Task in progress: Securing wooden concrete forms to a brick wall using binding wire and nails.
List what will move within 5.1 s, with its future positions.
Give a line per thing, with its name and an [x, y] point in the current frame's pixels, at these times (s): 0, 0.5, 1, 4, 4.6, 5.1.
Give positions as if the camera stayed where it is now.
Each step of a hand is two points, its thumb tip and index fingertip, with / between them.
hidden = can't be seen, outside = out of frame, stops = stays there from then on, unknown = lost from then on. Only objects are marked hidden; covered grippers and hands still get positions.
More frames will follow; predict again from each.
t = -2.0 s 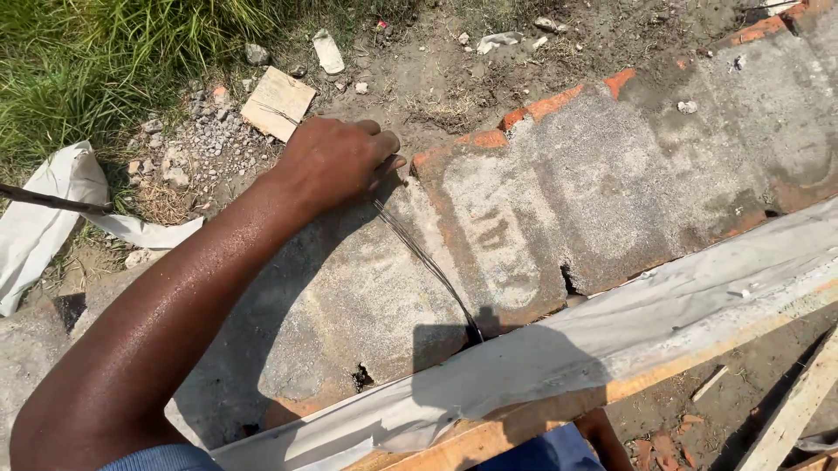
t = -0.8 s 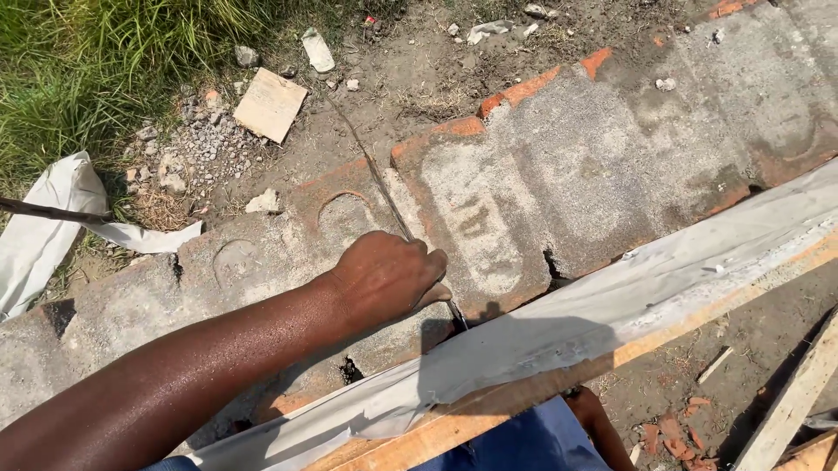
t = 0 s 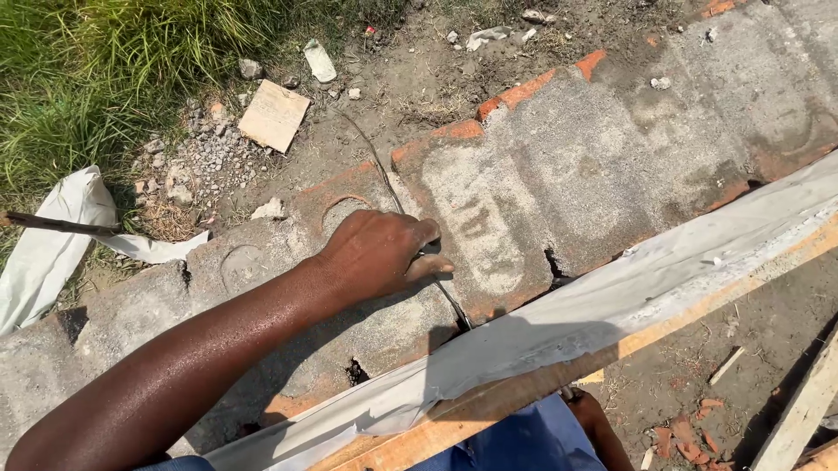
twisted dark tie wire: [401, 212] [391, 218] [358, 221] [354, 192] stops
claw hammer: [570, 395] [554, 394] [573, 441] hidden [535, 393] [690, 341]
left hand: [448, 272]/[423, 246] [371, 156]/[364, 172] [372, 212]/[355, 196] [779, 86]/[746, 60] [799, 139]/[743, 94] [793, 137]/[737, 95]
right hand: [553, 396]/[558, 399] [542, 400]/[552, 405] [540, 389]/[551, 394] [504, 364]/[513, 359] [521, 387]/[528, 396] [732, 294]/[715, 300]

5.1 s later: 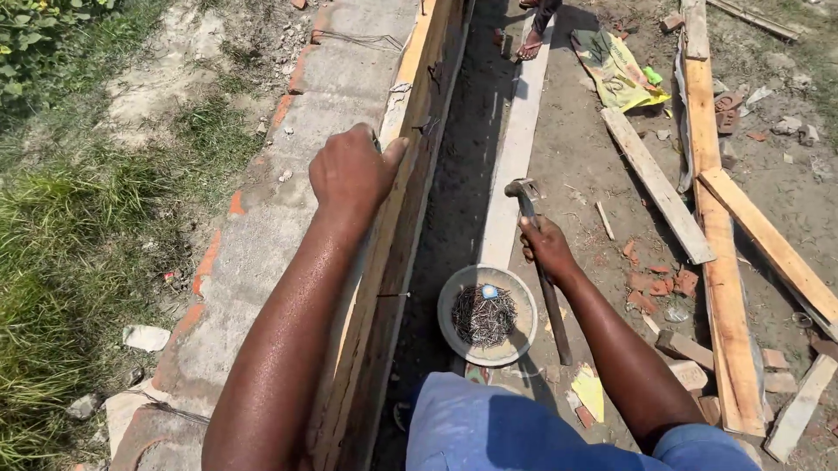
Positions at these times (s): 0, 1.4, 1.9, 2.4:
claw hammer: [542, 264] [562, 458] [568, 413] [563, 308]
right hand: [523, 220]/[525, 230] [547, 422]/[543, 408] [548, 389]/[542, 385] [546, 279]/[544, 276]

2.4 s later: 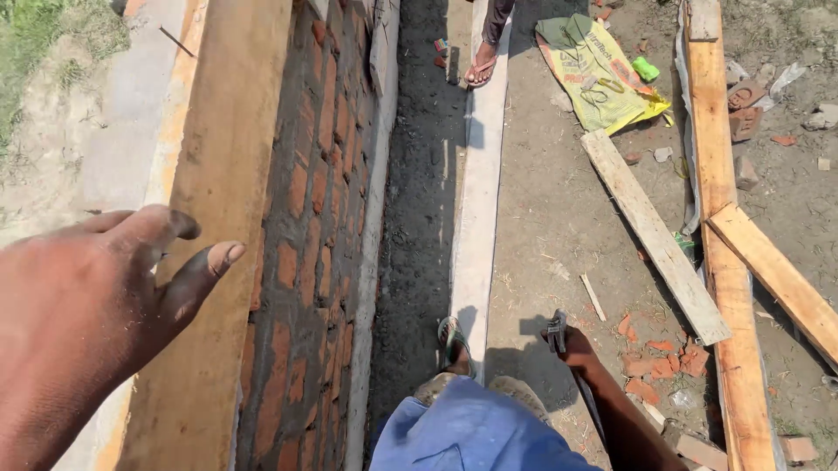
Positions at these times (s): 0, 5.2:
claw hammer: [576, 372] outside
right hand: [551, 337]/[548, 331] [489, 145]/[495, 152]

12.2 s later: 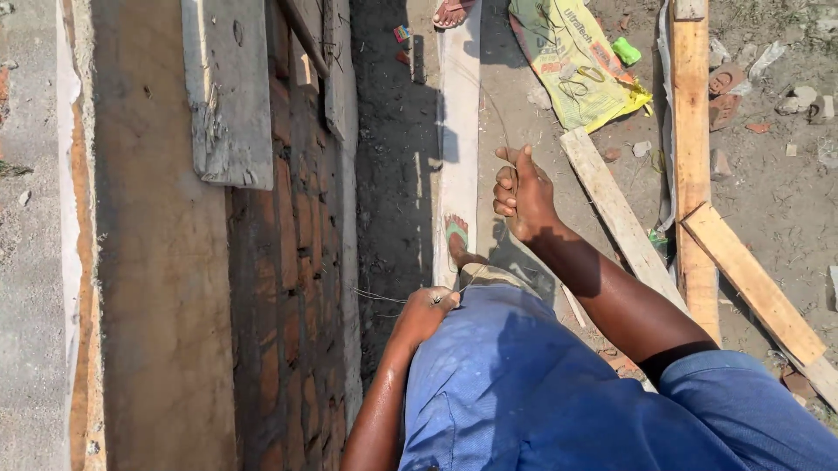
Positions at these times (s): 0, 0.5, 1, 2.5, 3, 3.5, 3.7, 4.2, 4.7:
bundle of thin binding wires: [422, 300] [415, 314] [414, 310] [430, 296] [479, 276] [418, 261] [447, 263] [457, 283] [453, 277]
single strand of binding wire: [505, 242] [510, 236] [489, 260] [448, 266] [549, 218] [619, 222] [627, 262] [463, 242] [464, 240]
left hand: [458, 297]/[456, 302] [437, 310]/[435, 315] [436, 304]/[438, 308] [453, 276]/[438, 234] [506, 268]/[513, 278] [467, 261]/[467, 260] [477, 266]/[474, 267] [471, 286]/[466, 283] [472, 281]/[470, 282]
right hand: [525, 149]/[502, 155] [525, 145]/[503, 159] [472, 194]/[451, 189] [455, 255]/[450, 257] [686, 57]/[670, 58] [744, 40]/[728, 49] [696, 116]/[683, 123] [430, 196]/[422, 201] [448, 195]/[437, 199]

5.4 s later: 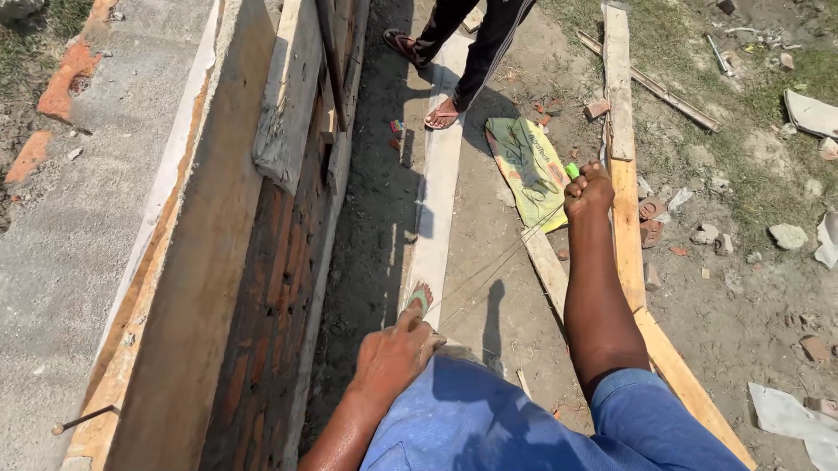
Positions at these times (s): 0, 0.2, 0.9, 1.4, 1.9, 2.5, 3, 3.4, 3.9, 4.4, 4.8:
bundle of thin binding wires: [409, 340] [384, 341] [401, 330] [409, 355] [405, 346] [412, 344] [407, 341] [380, 326] [387, 320] [399, 325] [398, 330]
single strand of binding wire: [504, 259] [466, 269] [446, 329] [483, 313] [474, 320] [481, 334] [467, 326] [464, 299] [455, 309] [445, 307] [444, 315]
left hand: [433, 343]/[427, 338] [403, 330]/[395, 340] [420, 323]/[416, 342] [433, 362]/[437, 349] [421, 349]/[422, 353] [425, 341]/[434, 334] [427, 333]/[428, 330] [359, 304]/[379, 299] [384, 308]/[388, 289] [406, 313]/[416, 312] [405, 323]/[408, 315]
right hand: [590, 165]/[595, 164] [545, 193]/[541, 192] [439, 330]/[434, 328] [460, 341]/[446, 338] [450, 336]/[449, 330] [460, 325]/[463, 337] [454, 326]/[454, 324] [449, 301]/[449, 310] [438, 309]/[440, 319] stops

